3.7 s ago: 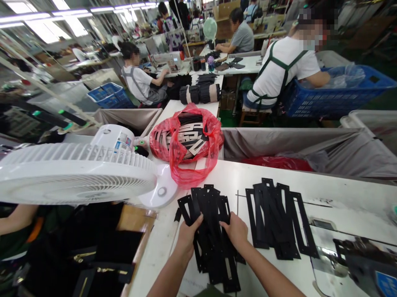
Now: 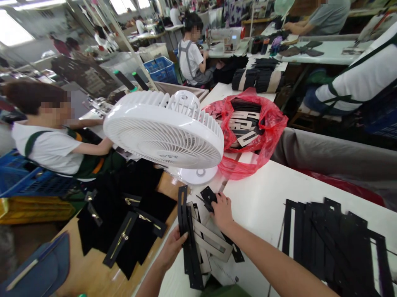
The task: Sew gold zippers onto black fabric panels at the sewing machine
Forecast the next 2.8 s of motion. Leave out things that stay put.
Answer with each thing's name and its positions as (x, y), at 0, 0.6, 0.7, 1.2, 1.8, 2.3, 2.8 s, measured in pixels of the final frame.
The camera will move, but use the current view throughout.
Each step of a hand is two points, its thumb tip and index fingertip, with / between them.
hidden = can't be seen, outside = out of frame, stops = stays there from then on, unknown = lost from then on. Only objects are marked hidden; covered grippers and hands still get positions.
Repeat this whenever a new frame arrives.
thin bunch of black slotted strips: (188, 237) (201, 236) (208, 236) (214, 236) (244, 229) (231, 220) (234, 226)
bunch of black slotted strips: (220, 221) (272, 236) (278, 238) (311, 250) (340, 261) stops
beige slotted strips: (202, 243) (202, 243) (202, 243) (202, 243) (288, 241) (291, 230) (295, 234)
left hand: (188, 233)/(191, 223) (200, 230)/(205, 220) (206, 227)/(210, 217) (217, 225)/(217, 216) (241, 218)/(242, 211) (224, 212)/(224, 209) (226, 213)/(227, 211)
right hand: (208, 208)/(209, 204) (258, 210)/(255, 208) (261, 222)/(257, 221) (294, 229)/(291, 227) (248, 220)/(242, 218) (260, 216)/(253, 211) (267, 218)/(259, 208)

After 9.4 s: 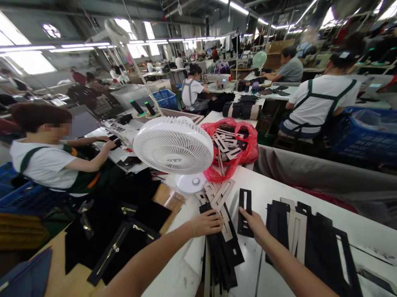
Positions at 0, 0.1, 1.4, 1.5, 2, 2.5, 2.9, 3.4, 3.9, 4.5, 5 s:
bundle of black and beige slotted strips: (221, 235) (222, 232) (219, 231) (219, 233) (218, 232) (217, 228) (222, 229) (225, 227) (226, 226) (222, 229) (226, 232)
black slotted strip: (246, 213) (235, 203) (241, 211) (241, 212) (230, 213) hidden hidden hidden hidden hidden hidden
bunch of black slotted strips: hidden hidden hidden hidden hidden hidden (236, 232) (237, 228) (243, 227) (247, 235) (254, 246)
left hand: (216, 229)/(221, 231) (216, 229)/(222, 231) (209, 237)/(205, 223) (210, 230)/(205, 221) (209, 220)/(209, 221) (215, 218)/(216, 211) (223, 218)/(226, 217) (225, 216)/(228, 215) (226, 218)/(230, 219) (222, 220)/(227, 222) (222, 220)/(227, 220)
right hand: (240, 207)/(238, 211) (232, 197)/(231, 201) (234, 220)/(236, 220) (234, 221)/(236, 221) (234, 225)/(231, 217) (232, 230)/(224, 210) (230, 223)/(234, 227) (244, 218)/(241, 223) (243, 215)/(242, 223) (247, 216)/(247, 221) (253, 217)/(262, 207)

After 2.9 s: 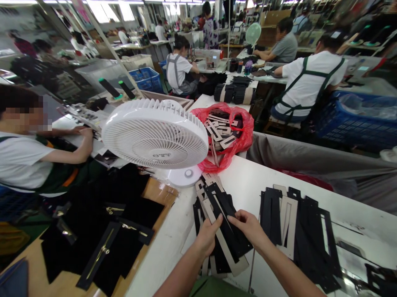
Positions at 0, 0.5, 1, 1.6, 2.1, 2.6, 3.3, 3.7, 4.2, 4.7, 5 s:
bundle of black and beige slotted strips: (220, 224) (223, 222) (224, 222) (220, 223) (224, 226) (222, 225) (218, 220) (223, 222) (212, 223) (212, 221) (213, 217)
bunch of black slotted strips: (233, 223) (234, 219) (240, 218) (245, 226) (251, 235) (245, 227) (263, 239) (282, 234) (276, 223) stops
bunch of black slotted strips: hidden hidden hidden hidden hidden hidden hidden hidden (216, 191) (223, 199) (234, 201)
left hand: (221, 215)/(224, 212) (223, 213)/(225, 210) (224, 214)/(227, 213) (219, 215)/(224, 216) (220, 216)/(225, 214) (221, 217)/(226, 215) (234, 218)/(231, 218) (237, 218)/(239, 222) (199, 206)/(198, 206) (203, 203)/(202, 205) (206, 199)/(207, 201)
right hand: (228, 219)/(231, 221) (243, 213)/(239, 216) (242, 210)/(240, 216) (246, 211)/(245, 215) (252, 211)/(259, 198) (243, 213)/(244, 223) (261, 208)/(255, 210) (283, 209)/(278, 212) (219, 201)/(221, 193) (218, 191)/(221, 189) (231, 194)/(231, 196)

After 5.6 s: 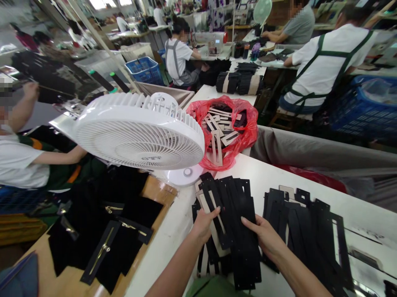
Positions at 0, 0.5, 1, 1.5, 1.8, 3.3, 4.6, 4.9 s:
bundle of black and beige slotted strips: (214, 221) (215, 224) (217, 222) (218, 225) (217, 225) (220, 228) (220, 225) (224, 225)
bunch of black slotted strips: (242, 231) (248, 228) (260, 226) (257, 232) (245, 231) (259, 224) (292, 235) hidden
bunch of black slotted strips: hidden hidden hidden hidden hidden hidden (243, 221) (285, 242)
left hand: (221, 207)/(221, 205) (220, 207)/(222, 205) (219, 208)/(220, 206) (234, 224)/(235, 217) (236, 225)/(236, 216) (223, 221)/(222, 214) (222, 213)/(237, 211) (229, 213)/(245, 217)
right hand: (242, 217)/(239, 215) (244, 224)/(243, 218) (259, 215)/(255, 214) (257, 214)/(249, 213) (248, 219)/(247, 216) (254, 216)/(247, 212) (245, 226)/(242, 223) (290, 227)/(282, 222)

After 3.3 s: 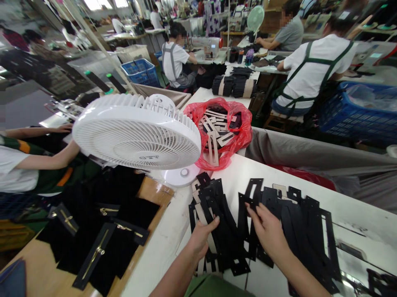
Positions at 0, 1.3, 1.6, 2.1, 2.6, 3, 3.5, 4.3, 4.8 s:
bunch of black slotted strips: (253, 219) (283, 228) hidden hidden hidden hidden hidden hidden hidden
bunch of black slotted strips: hidden (238, 216) (277, 235) (296, 236) hidden hidden hidden hidden hidden
bunch of black slotted strips: hidden hidden hidden (238, 224) (241, 230) (253, 227) (252, 220) (254, 209) (274, 221)
left hand: (219, 217)/(219, 212) (218, 210)/(233, 209) (225, 209)/(240, 213) (236, 221)/(225, 204) (227, 219)/(210, 200) (217, 208)/(213, 200) (211, 195)/(210, 195) (217, 209)/(221, 205) (197, 206)/(190, 196)
right hand: (248, 211)/(242, 208) (240, 221)/(237, 219) (281, 220)/(274, 217) (242, 219)/(249, 224) (246, 219)/(240, 222) (251, 223)/(252, 221) (254, 218)/(251, 211) (255, 202)/(254, 200) (244, 212)/(249, 211)

